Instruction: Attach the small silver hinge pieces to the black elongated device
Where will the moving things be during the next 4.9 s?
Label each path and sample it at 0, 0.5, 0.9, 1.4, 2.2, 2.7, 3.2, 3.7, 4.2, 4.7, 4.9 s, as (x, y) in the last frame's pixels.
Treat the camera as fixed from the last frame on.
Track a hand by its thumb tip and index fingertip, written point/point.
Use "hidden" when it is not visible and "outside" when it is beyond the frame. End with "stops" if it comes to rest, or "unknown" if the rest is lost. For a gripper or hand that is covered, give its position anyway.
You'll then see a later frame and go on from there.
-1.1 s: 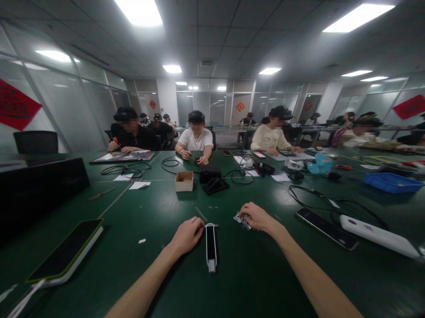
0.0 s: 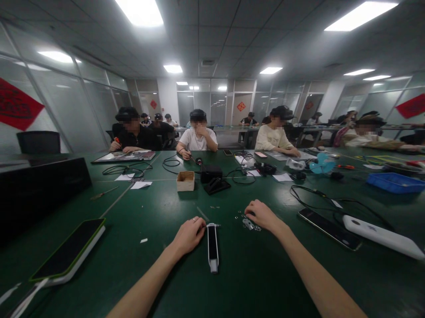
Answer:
silver hinge plate: (248, 223) (248, 223) (248, 223) (248, 223) (248, 223) (248, 223) (248, 223) (247, 222) (246, 221) (261, 215) (262, 217)
right hand: (248, 214)/(246, 216) (247, 215)/(247, 219) (246, 218)/(247, 221) (234, 220)/(234, 220) (222, 228)/(219, 226) (222, 227)/(219, 226) (221, 228)/(217, 226) (230, 217)/(226, 214) (252, 229)/(252, 228) (265, 218)/(266, 219) (267, 220)/(267, 220)

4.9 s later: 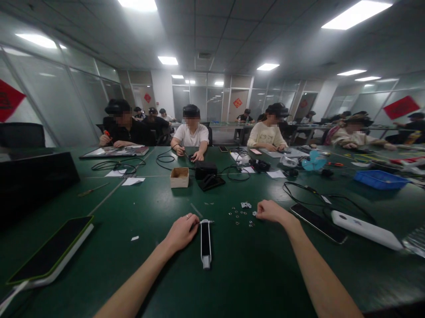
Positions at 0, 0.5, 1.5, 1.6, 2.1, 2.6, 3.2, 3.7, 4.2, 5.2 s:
right hand: (259, 216)/(260, 216) (257, 226)/(255, 226) (215, 222)/(211, 220) (215, 223)/(212, 221) (215, 224)/(212, 223) (214, 224)/(211, 223) stops

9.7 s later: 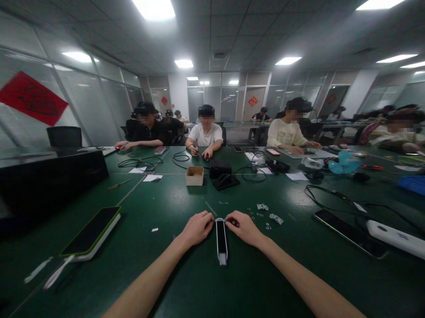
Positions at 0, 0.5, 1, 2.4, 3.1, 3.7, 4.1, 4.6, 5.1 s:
right hand: (227, 222)/(225, 222) (227, 223)/(225, 222) (227, 223)/(225, 222) (253, 217)/(254, 222) (232, 219)/(231, 221) (231, 219)/(230, 223) (231, 222)/(230, 223) stops

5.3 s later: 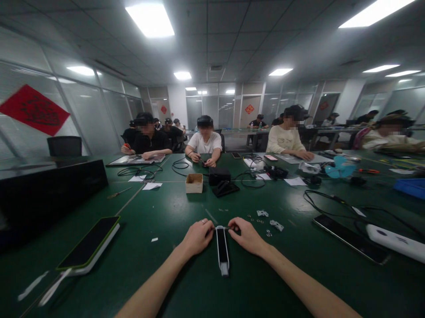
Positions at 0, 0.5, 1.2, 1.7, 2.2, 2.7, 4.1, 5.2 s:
left hand: (211, 231)/(213, 232) (211, 231)/(213, 232) (212, 230)/(214, 232) (213, 230)/(213, 232) (214, 231)/(214, 231) (213, 227)/(214, 223) (222, 234)/(223, 231) (211, 232)/(212, 231)
right hand: (231, 230)/(229, 229) (229, 230)/(227, 229) (231, 229)/(229, 224) (255, 218)/(253, 220) (253, 218)/(254, 221) (239, 221)/(239, 224) (224, 232)/(223, 235) (233, 229)/(231, 230)

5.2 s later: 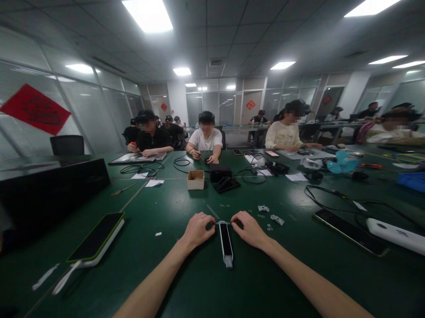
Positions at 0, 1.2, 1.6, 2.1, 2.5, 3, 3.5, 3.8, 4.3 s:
left hand: (213, 226)/(214, 225) (215, 226)/(219, 222) (216, 226)/(219, 220) (216, 227)/(219, 220) (217, 228)/(220, 220) (218, 227)/(220, 220) (223, 228)/(224, 227) (225, 230)/(226, 227) (209, 225)/(211, 223)
right hand: (234, 223)/(232, 224) (233, 224)/(231, 225) (242, 216)/(240, 215) (265, 215)/(266, 218) (265, 215)/(266, 218) (263, 213)/(265, 217) (228, 227)/(225, 230) (229, 224)/(227, 230) (233, 220)/(230, 221)

